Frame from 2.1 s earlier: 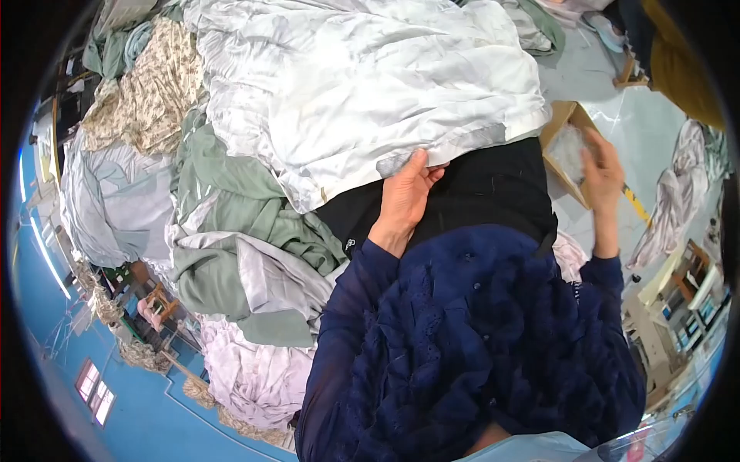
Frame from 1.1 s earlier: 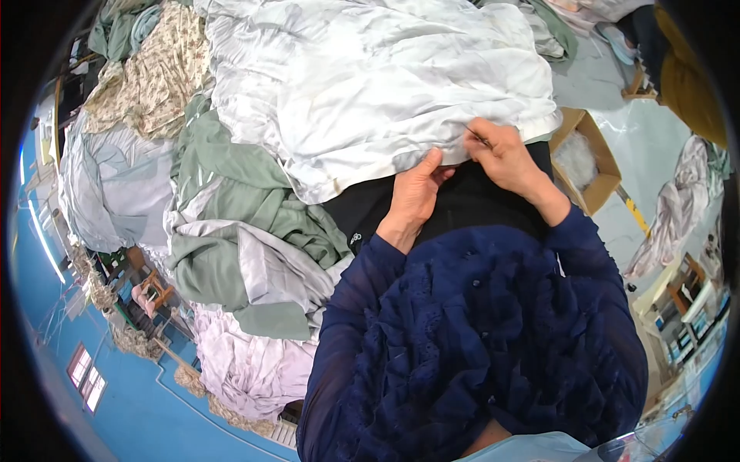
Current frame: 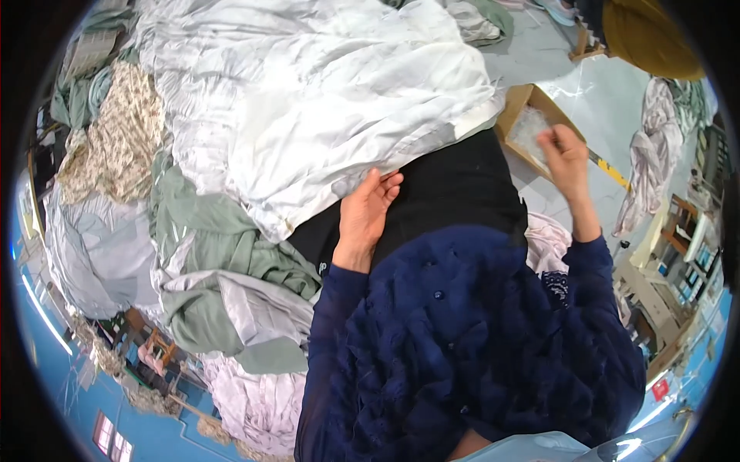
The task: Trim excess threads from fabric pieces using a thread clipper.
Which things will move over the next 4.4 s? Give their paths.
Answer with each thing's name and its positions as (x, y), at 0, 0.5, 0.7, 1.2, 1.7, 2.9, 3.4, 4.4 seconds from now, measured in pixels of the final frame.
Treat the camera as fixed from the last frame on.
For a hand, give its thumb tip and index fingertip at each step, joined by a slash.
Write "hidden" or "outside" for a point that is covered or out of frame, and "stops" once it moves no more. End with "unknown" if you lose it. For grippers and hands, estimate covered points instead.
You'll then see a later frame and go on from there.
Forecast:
white patterned fabric with green backing: (324, 102) (328, 85) (330, 85) (304, 109) (297, 118) (302, 124) (297, 129) (303, 125)
small black thread clipper: hidden hidden (514, 139) (443, 134) (464, 120) (411, 173) (371, 178) (398, 167)
left hand: (376, 170)/(386, 169) (333, 175)/(349, 169) (309, 183)/(326, 177) (269, 215)/(277, 211) (270, 225)/(283, 217) (350, 186)/(357, 179) stops
right hand: (541, 136)/(545, 137) (531, 140)/(537, 118) (497, 136)/(503, 109) (454, 140)/(435, 118) (471, 121)/(454, 108) (399, 175)/(391, 162) (376, 175)/(375, 173) (396, 166)/(396, 160)

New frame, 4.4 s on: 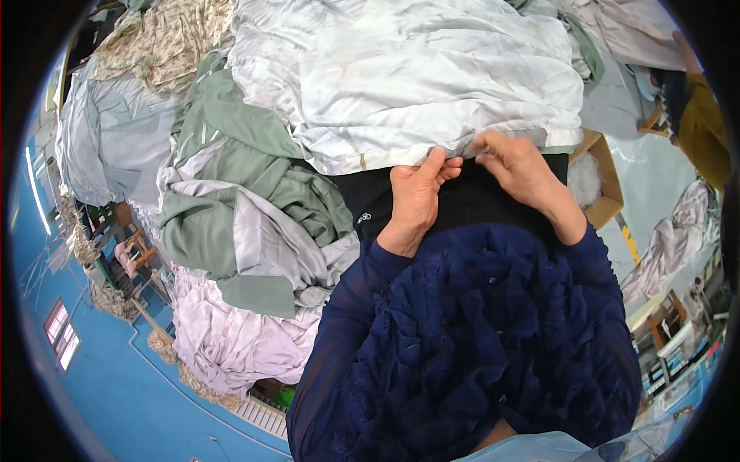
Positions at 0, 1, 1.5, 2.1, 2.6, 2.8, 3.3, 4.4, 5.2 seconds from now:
white patterned fabric with green backing: (410, 72) (413, 77) (418, 76) (417, 77) (416, 78) (415, 77) (415, 74) (379, 54) (430, 57)
small black thread clipper: (487, 151) (605, 169) (529, 170) (469, 155) (465, 155) (466, 155) (484, 141) (545, 180) (658, 143)
right hand: (486, 150)/(488, 144) (595, 168)/(588, 157) (517, 172)/(518, 144) (470, 162)/(470, 145) (467, 162)/(467, 146) (466, 162)/(467, 148) (474, 155)/(475, 137) (546, 180)/(530, 162) (655, 141)/(654, 128)

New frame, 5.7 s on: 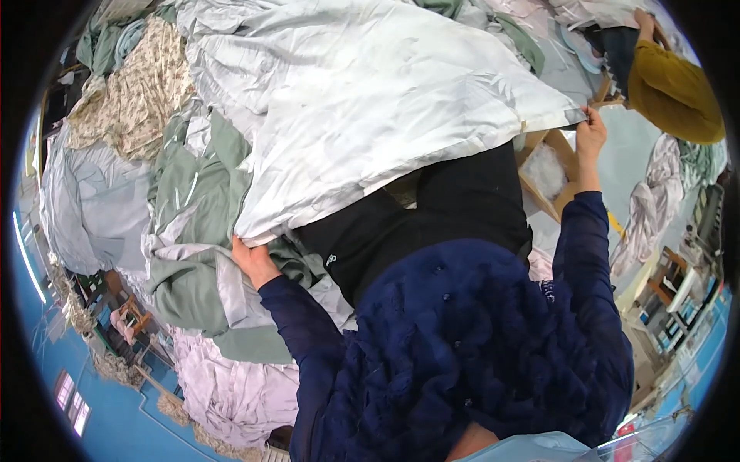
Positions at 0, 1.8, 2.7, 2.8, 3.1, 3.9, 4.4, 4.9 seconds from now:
white patterned fabric with green backing: (370, 98) (316, 119) (340, 103) (343, 100) (343, 93) (323, 98) (319, 99) (339, 105)
small black thread clipper: (586, 118) (508, 127) (563, 87) (560, 85) (522, 82) (354, 98) (378, 84) (435, 187)
left hand: (235, 230)/(239, 217) (233, 262)/(222, 249) (276, 223)/(277, 232) (276, 216)/(275, 228) (286, 199)/(285, 208) (307, 215)/(302, 216) (298, 222)/(296, 221) (290, 228)/(288, 224)
right hand: (580, 114)/(580, 106) (510, 131)/(499, 111) (557, 96)/(560, 97) (552, 91)/(555, 94) (520, 80)/(519, 73) (342, 117)/(345, 120) (373, 102)/(380, 110) (435, 206)/(431, 205)

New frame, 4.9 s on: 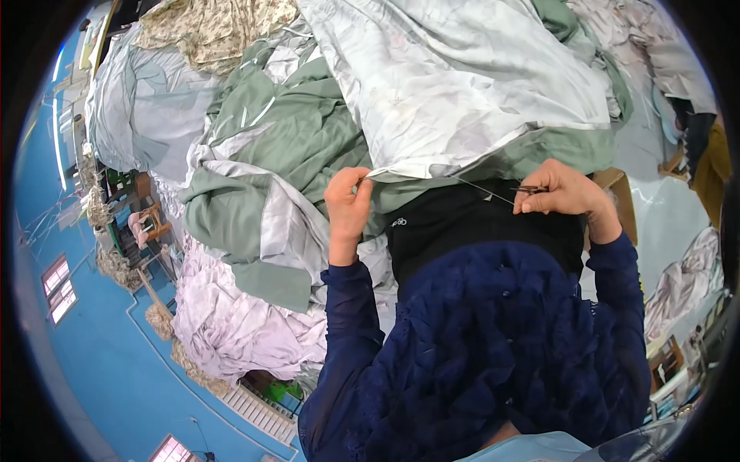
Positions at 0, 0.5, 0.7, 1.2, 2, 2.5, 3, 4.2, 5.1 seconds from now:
white patterned fabric with green backing: (457, 79) (462, 82) (459, 84) (457, 85) (491, 64) (487, 59) (464, 72) (475, 84) (454, 73)
small black thread clipper: (530, 189) (481, 137) (494, 158) (640, 180) (641, 258) (577, 151) (570, 162) (567, 205) (559, 110)
left hand: (367, 179)/(367, 173) (369, 184)/(370, 178) (376, 182)/(377, 177) (357, 180)/(357, 178) (417, 160)/(417, 148) (422, 153)/(419, 148) (440, 161)/(432, 150) (433, 182)/(428, 162) (397, 148)/(398, 160)
right hand: (524, 206)/(519, 205) (468, 152)/(469, 160) (483, 164)/(487, 165) (630, 177)/(624, 175) (654, 254)/(659, 246) (578, 159)/(579, 141) (575, 165)/(571, 155) (580, 205)/(573, 191) (555, 110)/(558, 104)

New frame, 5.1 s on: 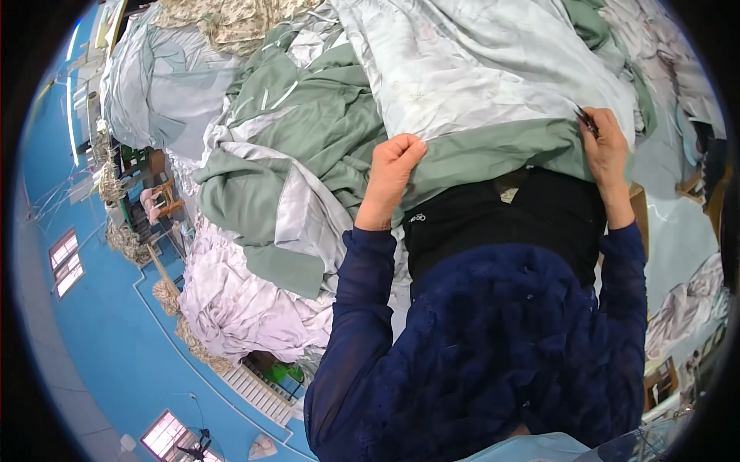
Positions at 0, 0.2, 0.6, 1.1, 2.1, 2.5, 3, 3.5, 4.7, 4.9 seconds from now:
white patterned fabric with green backing: (486, 72) (484, 72) (487, 77) (491, 76) (492, 79) (494, 79) (485, 90) (488, 93) stops
small black thread clipper: (587, 120) (564, 126) (467, 160) (470, 159) (473, 158) (487, 160) (615, 165) (611, 163) (566, 184) (576, 192)
left hand: (423, 143)/(423, 155) (421, 144)/(423, 154) (436, 151)/(440, 151) (444, 154)/(448, 152) (448, 156)/(452, 154) (446, 177)/(445, 176) (409, 190)/(410, 186) (401, 179)/(400, 178) (499, 190)/(505, 197) (499, 173)/(502, 176)
right hand: (583, 120)/(586, 114) (556, 124)/(556, 112) (466, 168)/(461, 148) (469, 170)/(464, 150) (474, 166)/(470, 149) (477, 175)/(477, 158) (609, 160)/(604, 147) (602, 158)/(604, 149) (561, 178)/(566, 173) (568, 183)/(575, 179)

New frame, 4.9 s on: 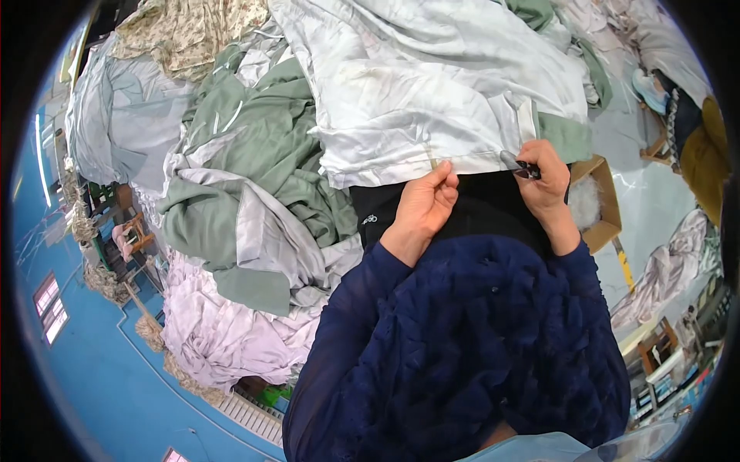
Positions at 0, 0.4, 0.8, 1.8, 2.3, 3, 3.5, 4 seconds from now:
small black thread clipper: (526, 170) (474, 174) (464, 176) (491, 155) (479, 153) (474, 161) (492, 163) (483, 166)
left hand: (444, 164)/(448, 166) (450, 172)/(451, 161) stops
right hand: (516, 162)/(523, 157) (475, 179)/(472, 160) (474, 179)/(473, 171) (486, 155)/(488, 152) (483, 157)/(487, 153) (474, 171)/(482, 165) (476, 175)/(479, 161) (478, 169)/(486, 165)

